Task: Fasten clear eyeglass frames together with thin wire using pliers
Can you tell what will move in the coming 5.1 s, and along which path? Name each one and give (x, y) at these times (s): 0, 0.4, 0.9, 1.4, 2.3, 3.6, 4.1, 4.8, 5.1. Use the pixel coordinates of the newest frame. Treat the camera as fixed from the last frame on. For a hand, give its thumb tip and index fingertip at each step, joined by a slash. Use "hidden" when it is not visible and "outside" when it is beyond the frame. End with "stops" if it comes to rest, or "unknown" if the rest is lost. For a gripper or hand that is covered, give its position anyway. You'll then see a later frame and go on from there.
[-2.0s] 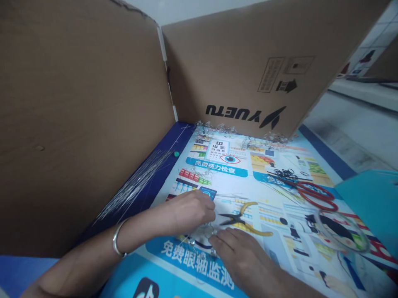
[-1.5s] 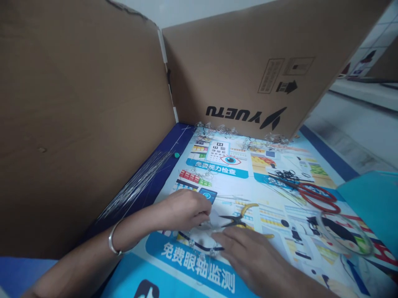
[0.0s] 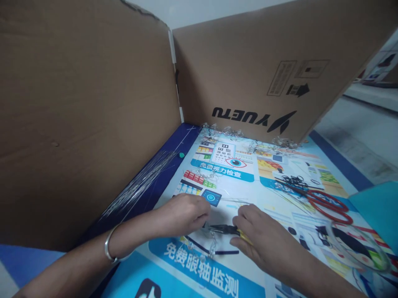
yellow-handled pliers: (235, 231) (223, 230) (224, 230) (229, 224) (231, 225) (236, 225) stops
left hand: (205, 216)/(203, 220) (204, 217)/(201, 220) (195, 213)/(200, 219) (197, 215)/(199, 219) (196, 215)/(201, 220) (202, 216)/(202, 219) (196, 216)/(202, 220) (200, 214)/(203, 219) (199, 214)/(204, 219)
right hand: (235, 237)/(239, 235) (226, 235)/(229, 233) (228, 231)/(230, 233) (229, 227)/(230, 224) (228, 229)/(229, 229) (233, 229)/(232, 228) (232, 230)/(229, 227) stops

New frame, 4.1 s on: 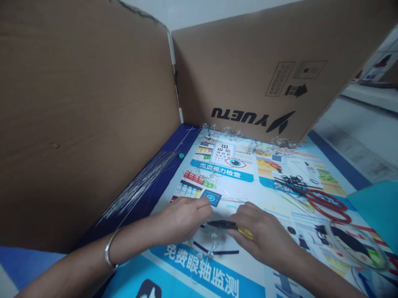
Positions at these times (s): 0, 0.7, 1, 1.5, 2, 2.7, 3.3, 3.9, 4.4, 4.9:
yellow-handled pliers: (235, 226) (237, 224) (235, 224) (234, 224) (234, 226) (250, 237) (252, 242) stops
clear eyeglass frames: (206, 234) (204, 234) (204, 234) (202, 233) (202, 233) (206, 226) stops
thin wire piece: hidden hidden hidden hidden (233, 201) (233, 201) (231, 201) (221, 194) (221, 193) (232, 200)
left hand: (196, 217)/(202, 220) (200, 215)/(203, 219) (200, 215)/(204, 219) (205, 212)/(206, 219) (204, 215)/(207, 221) (206, 203)/(205, 207) (208, 202)/(207, 206) (202, 188)/(202, 194) (201, 187)/(203, 192) (221, 201)/(226, 200)
right hand: (232, 230)/(229, 227) (233, 229)/(231, 226) (231, 229)/(229, 226) (228, 230)/(227, 225) (226, 231)/(229, 227) (254, 249)/(247, 236) (247, 203)/(245, 207) (243, 207)/(244, 209) (234, 207)/(235, 198) (247, 214)/(244, 216)

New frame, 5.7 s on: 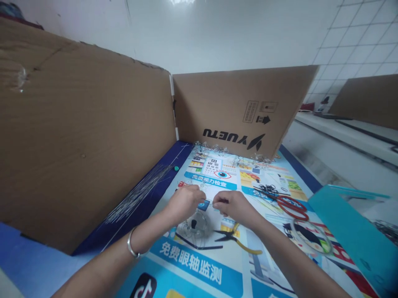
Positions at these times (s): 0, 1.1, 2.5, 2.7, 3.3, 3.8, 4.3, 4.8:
yellow-handled pliers: (234, 238) (234, 238) (234, 238) (234, 238) (234, 238) (234, 226) (224, 210) (224, 214)
thin wire piece: (210, 202) (210, 195) (210, 198) (210, 197) (215, 206) (215, 206) (201, 201) (200, 203)
right hand: (215, 206)/(216, 209) (211, 195)/(213, 199) (209, 202)/(210, 204) (209, 201)/(210, 204) (246, 250)/(230, 226) (243, 231)/(236, 230) (225, 213)/(225, 204) (226, 218)/(225, 207)

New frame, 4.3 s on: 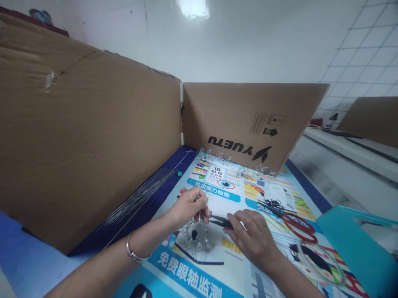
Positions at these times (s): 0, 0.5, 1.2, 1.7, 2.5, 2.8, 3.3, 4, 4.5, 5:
yellow-handled pliers: (228, 223) (228, 225) (228, 226) (227, 227) (226, 226) (226, 226) (226, 225) (227, 231) (222, 239) (221, 239)
clear eyeglass frames: (197, 233) (197, 233) (197, 233) (197, 234) (197, 235) (197, 235) (196, 234) (196, 237) (196, 241) (196, 242)
thin wire piece: (204, 211) (204, 214) hidden hidden hidden hidden (215, 214) (215, 215) (217, 219) (217, 219)
left hand: (210, 197)/(205, 202) (212, 200)/(205, 205) (213, 202)/(206, 207) (213, 203)/(207, 207) (212, 205)/(208, 210) (211, 207)/(209, 213) (211, 207)/(210, 213) (208, 208)/(205, 213) (212, 212)/(209, 217) (211, 214)/(209, 219)
right hand: (228, 227)/(229, 217) (229, 232)/(229, 220) (231, 231)/(228, 221) (231, 232)/(227, 222) (227, 234)/(226, 225) (228, 234)/(225, 227) (228, 233)/(226, 228) (230, 236)/(229, 225) (233, 242)/(225, 230) (233, 243)/(224, 232)

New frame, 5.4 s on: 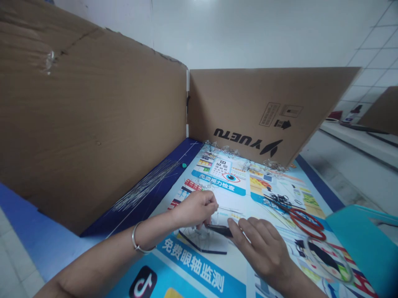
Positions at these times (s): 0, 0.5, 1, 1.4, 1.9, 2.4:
yellow-handled pliers: (229, 233) (227, 232) (228, 231) (232, 235) (252, 249) (251, 251)
left hand: (217, 206)/(214, 211) (218, 204)/(214, 210) (216, 201)/(215, 209) (217, 204)/(217, 211) (215, 198)/(213, 205) (222, 205)/(222, 210)
right hand: (237, 235)/(228, 223) (233, 235)/(227, 225) (229, 235)/(226, 227) (228, 237)/(224, 234) (251, 255)/(253, 251) (247, 252)/(243, 243)

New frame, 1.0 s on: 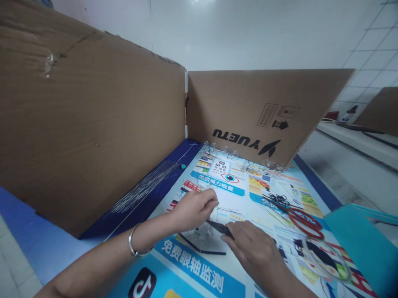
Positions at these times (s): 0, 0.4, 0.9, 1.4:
yellow-handled pliers: (227, 232) (231, 235) (251, 249) (250, 251)
right hand: (227, 235)/(225, 228) (227, 238)/(223, 234) (250, 255)/(252, 251) (246, 252)/(243, 243)

